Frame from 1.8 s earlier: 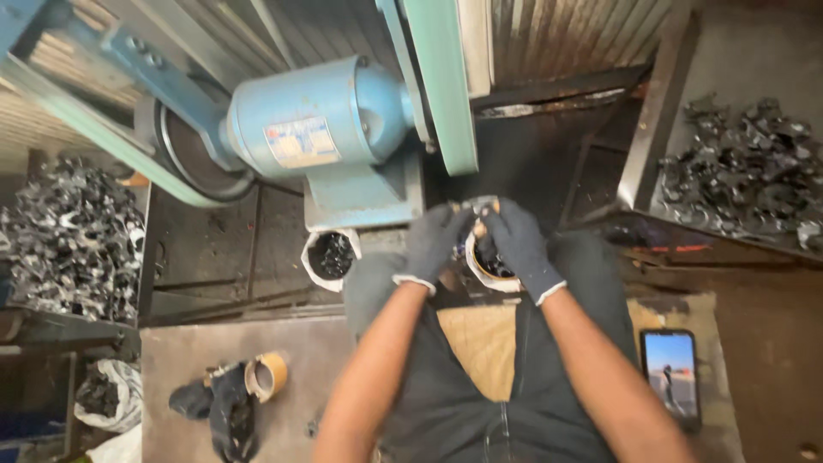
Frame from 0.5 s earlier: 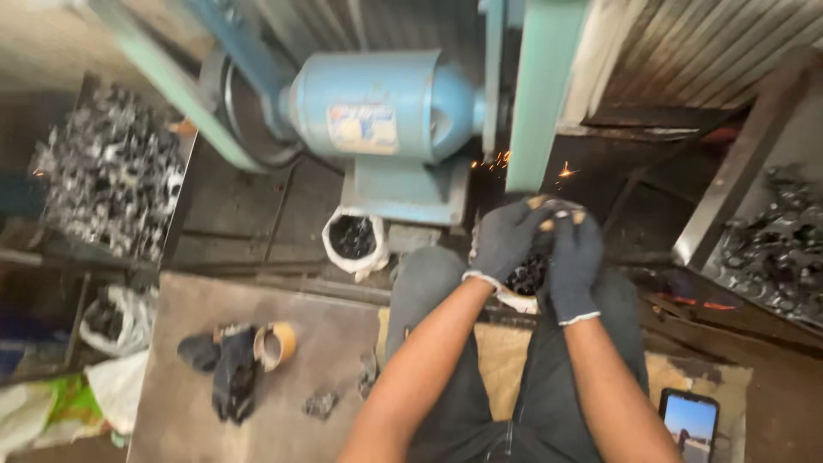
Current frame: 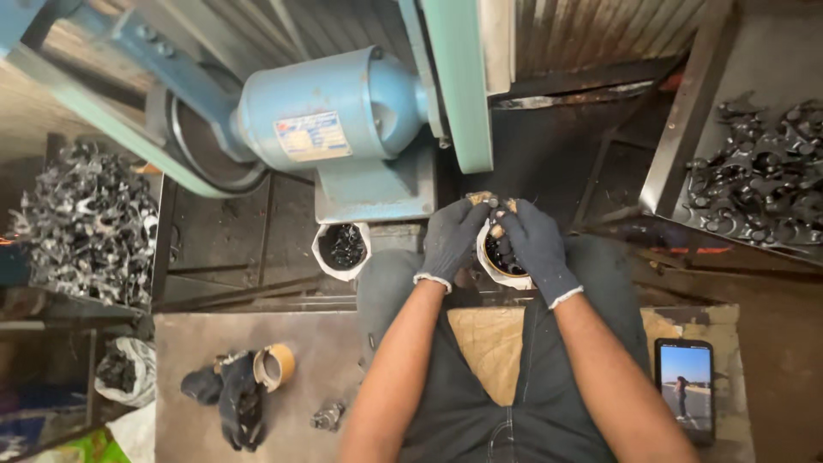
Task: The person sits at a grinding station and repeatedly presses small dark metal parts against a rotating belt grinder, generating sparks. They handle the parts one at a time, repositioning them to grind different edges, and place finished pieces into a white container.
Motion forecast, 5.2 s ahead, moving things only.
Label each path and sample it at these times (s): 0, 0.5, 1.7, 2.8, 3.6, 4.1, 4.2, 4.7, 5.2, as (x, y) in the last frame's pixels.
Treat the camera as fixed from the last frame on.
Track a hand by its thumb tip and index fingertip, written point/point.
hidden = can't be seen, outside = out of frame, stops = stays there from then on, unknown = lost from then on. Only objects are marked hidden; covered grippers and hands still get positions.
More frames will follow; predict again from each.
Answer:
small dark metal part: (494, 203) (487, 196) (474, 190) (503, 208) (487, 186) (498, 202) (495, 196) (492, 210) (483, 191)
left hand: (486, 204)/(484, 201) (477, 196)/(475, 213) (471, 199)/(466, 207) (499, 209)/(492, 209) (481, 199)/(487, 205) (490, 211)/(483, 220) (486, 201)/(482, 207) (483, 203)/(489, 219) (477, 197)/(490, 200)
right hand: (504, 210)/(513, 211) (492, 199)/(498, 205) (489, 197)/(491, 198) (505, 229)/(507, 192) (482, 200)/(471, 194) (496, 225)/(490, 188) (490, 215)/(484, 192) (494, 231)/(486, 199) (483, 194)/(473, 188)

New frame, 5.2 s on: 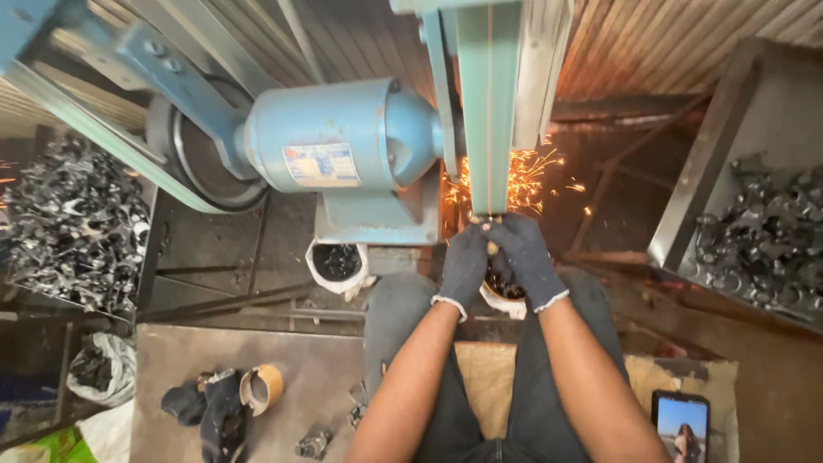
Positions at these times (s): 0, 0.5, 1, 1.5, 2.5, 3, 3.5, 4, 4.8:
small dark metal part: (489, 221) (519, 232) (514, 200) hidden hidden hidden hidden hidden hidden
small dark metal part: hidden hidden hidden hidden hidden hidden hidden (523, 292) (477, 222)
left hand: (482, 227)/(494, 230) (508, 248)/(496, 259) (513, 228)/(515, 230) (528, 295)/(519, 285) (542, 354)/(545, 327) (548, 334)/(556, 297) (524, 307)/(530, 292) (521, 303)/(514, 279) (468, 222)/(461, 243)
right hand: (488, 225)/(479, 217) (525, 239)/(523, 219) (521, 194)/(521, 181) (702, 224)/(713, 208) (767, 268)/(813, 247) unknown

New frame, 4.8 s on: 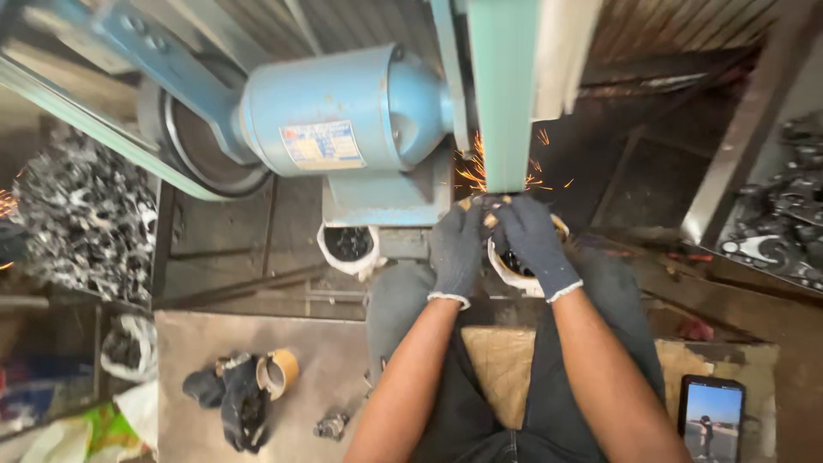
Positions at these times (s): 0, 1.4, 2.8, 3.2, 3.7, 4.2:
small dark metal part: (492, 202) (527, 222) (514, 217) (511, 200) (525, 205) (506, 214)
left hand: (483, 204)/(475, 225) (513, 230)/(495, 242) (508, 220)/(495, 232) (501, 206)/(498, 215) (513, 218)/(511, 207) (500, 217)/(493, 219)
right hand: (504, 213)/(505, 207) (539, 231)/(542, 213) (523, 229)/(525, 220) (519, 212)/(514, 207) (533, 211)/(526, 211) (518, 220)/(514, 220)

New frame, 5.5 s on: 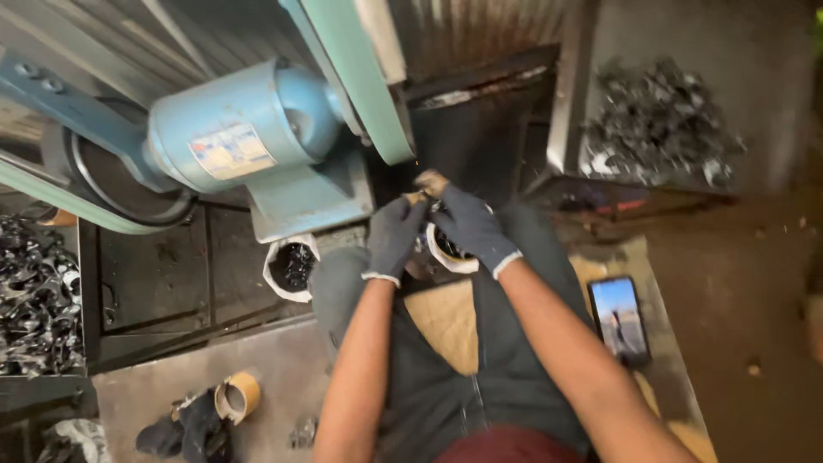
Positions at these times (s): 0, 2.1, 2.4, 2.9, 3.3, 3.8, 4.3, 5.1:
small dark metal part: (426, 198) hidden (423, 171) (436, 189) (428, 158) hidden hidden hidden
left hand: (422, 198)/(411, 210) (404, 186)/(413, 179) (419, 184)/(429, 182) (430, 193)/(425, 204) (432, 177)/(434, 189) (449, 220)/(440, 221) (468, 220)/(462, 221) (465, 253)/(459, 246)
right hand: (433, 214)/(439, 187) (399, 213)/(385, 198) (432, 191)/(425, 181) (441, 186)/(434, 173) (434, 152)/(432, 143) (518, 147)/(529, 129) (595, 147)/(616, 136) (578, 108)/(598, 84)

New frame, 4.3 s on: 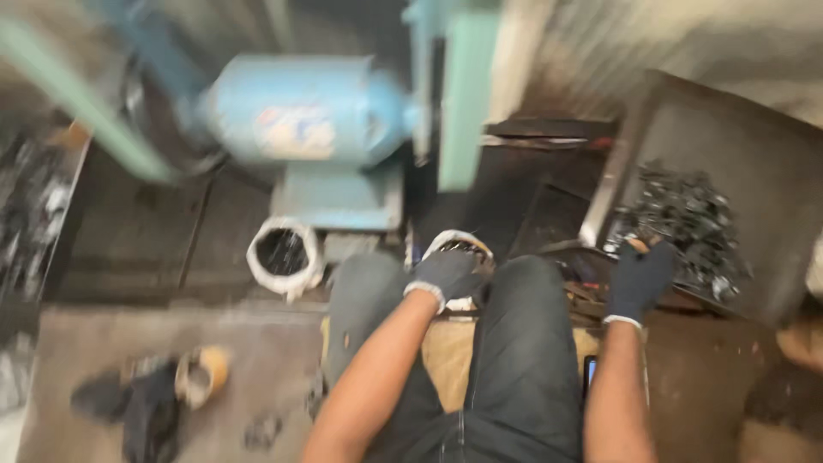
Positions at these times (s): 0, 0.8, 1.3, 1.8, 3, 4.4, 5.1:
small dark metal part: hidden hidden hidden (487, 271) (489, 266) (459, 205) (458, 210)
left hand: (487, 271)/(478, 269) (474, 303)/(468, 293) (476, 300)/(471, 289) (467, 273)/(474, 256) (477, 279)/(464, 265) (457, 205)/(449, 222) (450, 213)/(451, 225)
right hand: (624, 241)/(645, 237) (626, 201)/(650, 185) (631, 210)/(655, 186) (500, 277)/(501, 256) (495, 273)/(488, 266) (470, 209)/(466, 206) (466, 218)/(467, 219)

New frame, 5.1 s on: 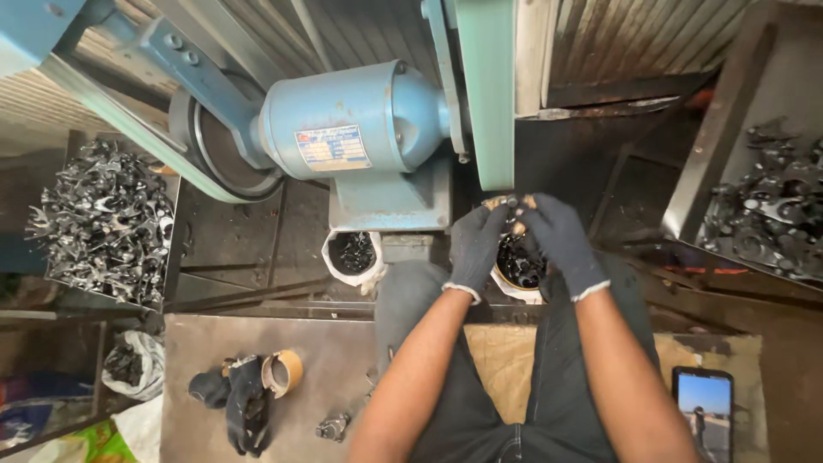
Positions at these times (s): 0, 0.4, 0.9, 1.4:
small dark metal part: (512, 203) (511, 208) (520, 217) (493, 205)
left hand: (503, 207)/(506, 219) (499, 208)/(500, 217) (501, 231)/(498, 216) (484, 212)/(480, 218)

